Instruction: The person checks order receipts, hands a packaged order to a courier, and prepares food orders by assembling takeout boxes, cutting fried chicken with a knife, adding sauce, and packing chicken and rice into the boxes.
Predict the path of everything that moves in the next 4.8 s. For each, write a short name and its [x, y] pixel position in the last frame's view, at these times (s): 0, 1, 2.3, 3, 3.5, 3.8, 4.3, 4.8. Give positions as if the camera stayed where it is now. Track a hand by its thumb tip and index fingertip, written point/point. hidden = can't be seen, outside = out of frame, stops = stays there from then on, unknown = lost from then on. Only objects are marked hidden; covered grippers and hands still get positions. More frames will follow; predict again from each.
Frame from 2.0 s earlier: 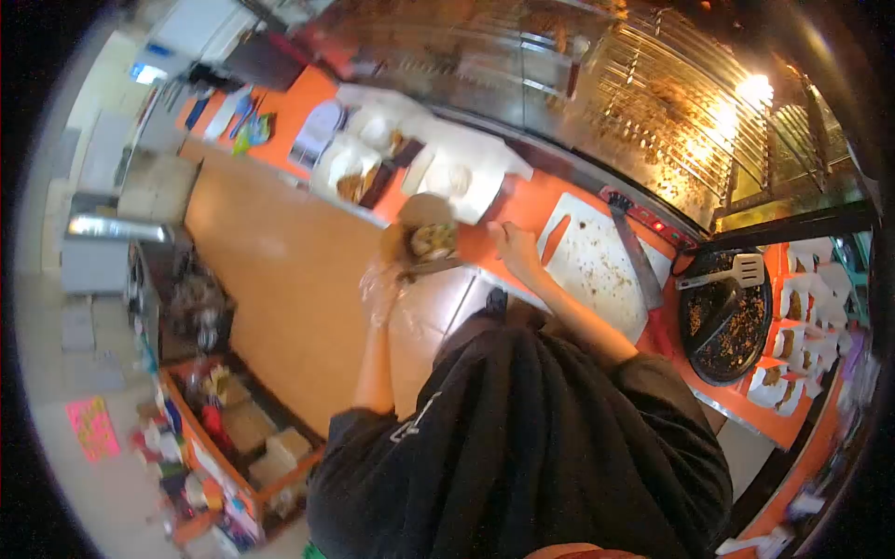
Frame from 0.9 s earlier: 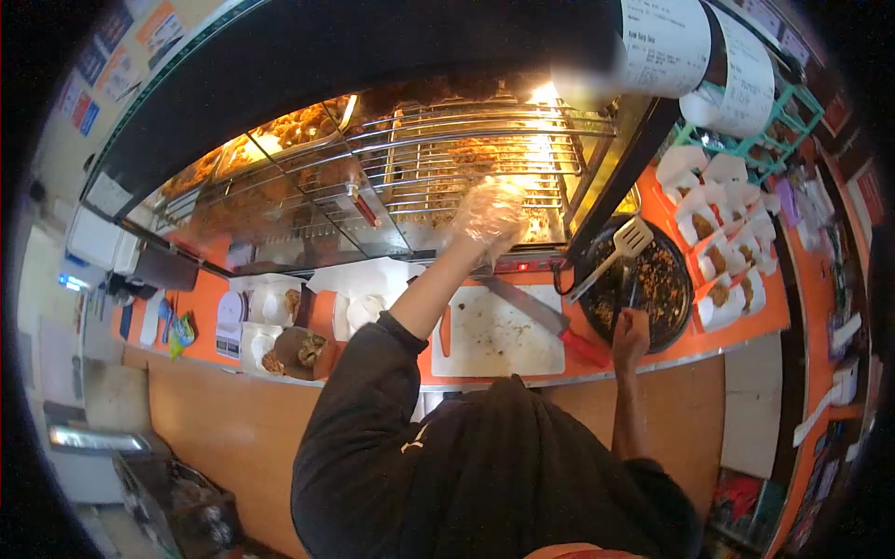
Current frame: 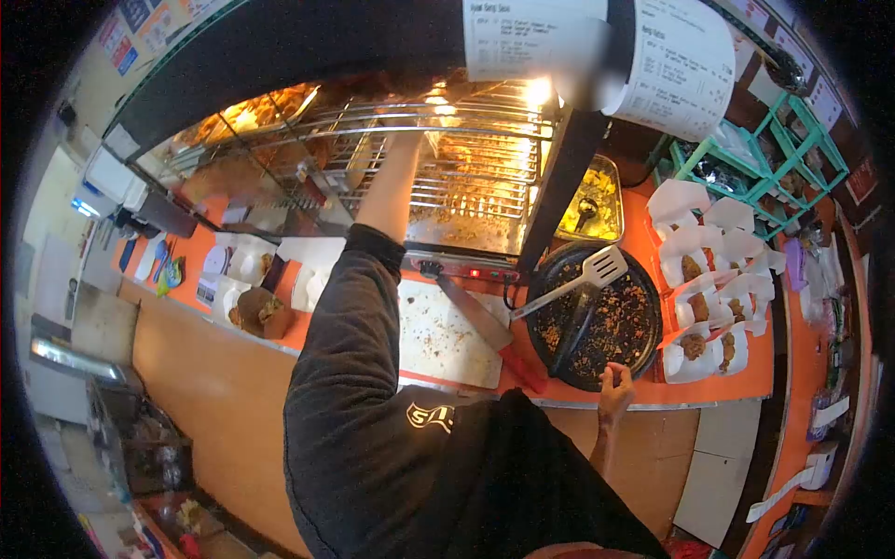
left hand: [405, 120]/[394, 127] [403, 119]/[389, 121] [368, 118]/[352, 116] [363, 127]/[343, 122] [371, 132]/[350, 125] [377, 131]/[354, 121] [497, 229]/[485, 193] [444, 199]/[433, 180]
right hand: [609, 367]/[610, 365] [594, 387]/[595, 385] [592, 379]/[593, 376] [588, 379]/[589, 376] [586, 375]/[587, 373] [582, 379]/[582, 377] [576, 359]/[576, 358] [565, 355]/[563, 357]

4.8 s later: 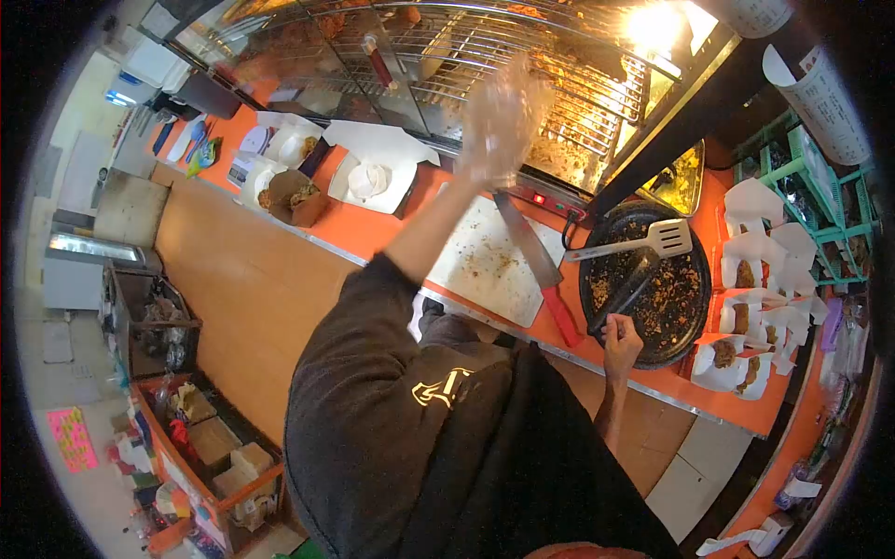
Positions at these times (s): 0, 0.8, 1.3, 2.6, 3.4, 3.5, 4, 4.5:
black stone pestle: [626, 291] [626, 291] [627, 295] [633, 283] [672, 370] [690, 384] [673, 333] [651, 329]
left hand: [533, 108]/[525, 85] [463, 29]/[450, 24] [629, 87]/[619, 57] [587, 29]/[581, 27] [633, 320]/[644, 280] [636, 319]/[645, 281] [597, 277]/[597, 270] [594, 300]/[598, 279]
right hand: [613, 318]/[610, 319] [630, 343]/[630, 344] [611, 313]/[637, 307] [610, 295]/[646, 291] [673, 367]/[671, 367] [681, 381]/[687, 378] [650, 356]/[686, 333] [637, 355]/[667, 328]

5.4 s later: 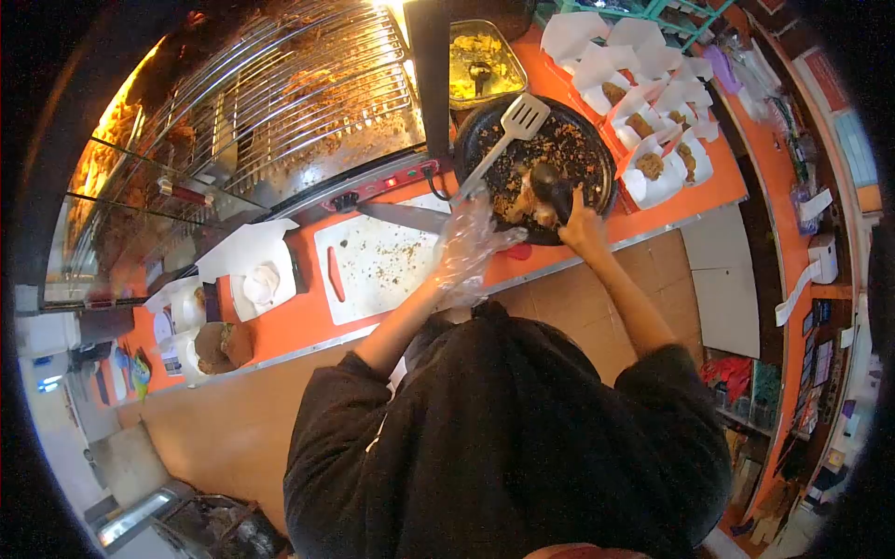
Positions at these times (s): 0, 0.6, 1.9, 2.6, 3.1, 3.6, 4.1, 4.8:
white takeout box with wrapped rice: [260, 279] [260, 279] [260, 279] [260, 279] [273, 282] [292, 271] [298, 259] [298, 259]
black stone pestle: [559, 198] [600, 200] [573, 222] [554, 202] stops
fried chicken piece: [526, 205] [550, 184] [272, 272] [252, 284] [294, 274] [312, 268] [319, 262] [319, 262]
left hand: [507, 231]/[486, 201] [569, 226]/[561, 172] [259, 269]/[255, 264] [217, 311]/[217, 308] [255, 295]/[251, 298] [277, 290]/[289, 286] [382, 239]/[388, 207] [178, 167]/[171, 186]
right hand: [571, 219]/[587, 191] [592, 201]/[607, 182] [573, 221]/[596, 194] [326, 240]/[339, 234] [316, 267]/[322, 271] [356, 255]/[361, 243] [441, 122]/[443, 119] [319, 88]/[318, 90]

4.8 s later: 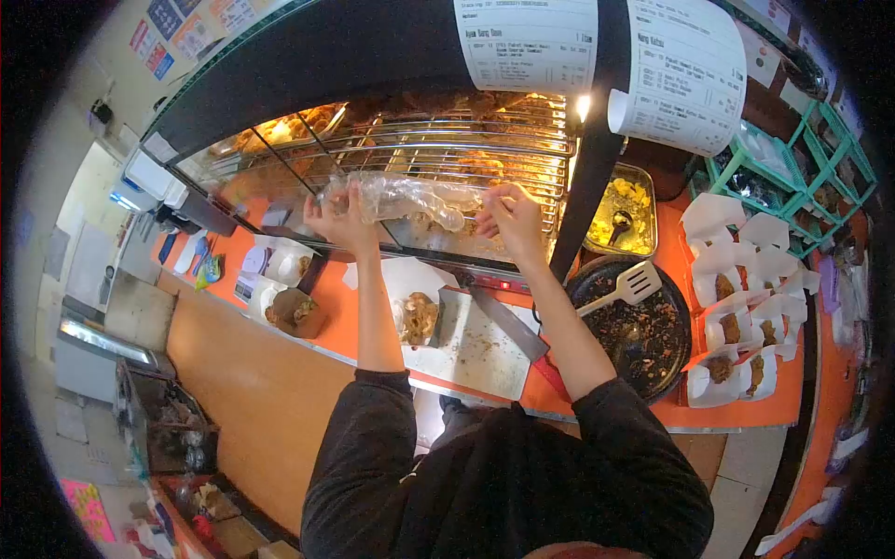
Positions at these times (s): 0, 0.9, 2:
white takeout box with wrapped rice: [413, 313] [413, 313] [381, 316]
fried chicken piece: [417, 319] [417, 319] [389, 314]
left hand: [355, 184]/[342, 191] [520, 205]/[499, 212] [336, 321]/[341, 321]
right hand: [487, 197]/[486, 197] [540, 311]/[546, 301] [437, 309]/[446, 313]

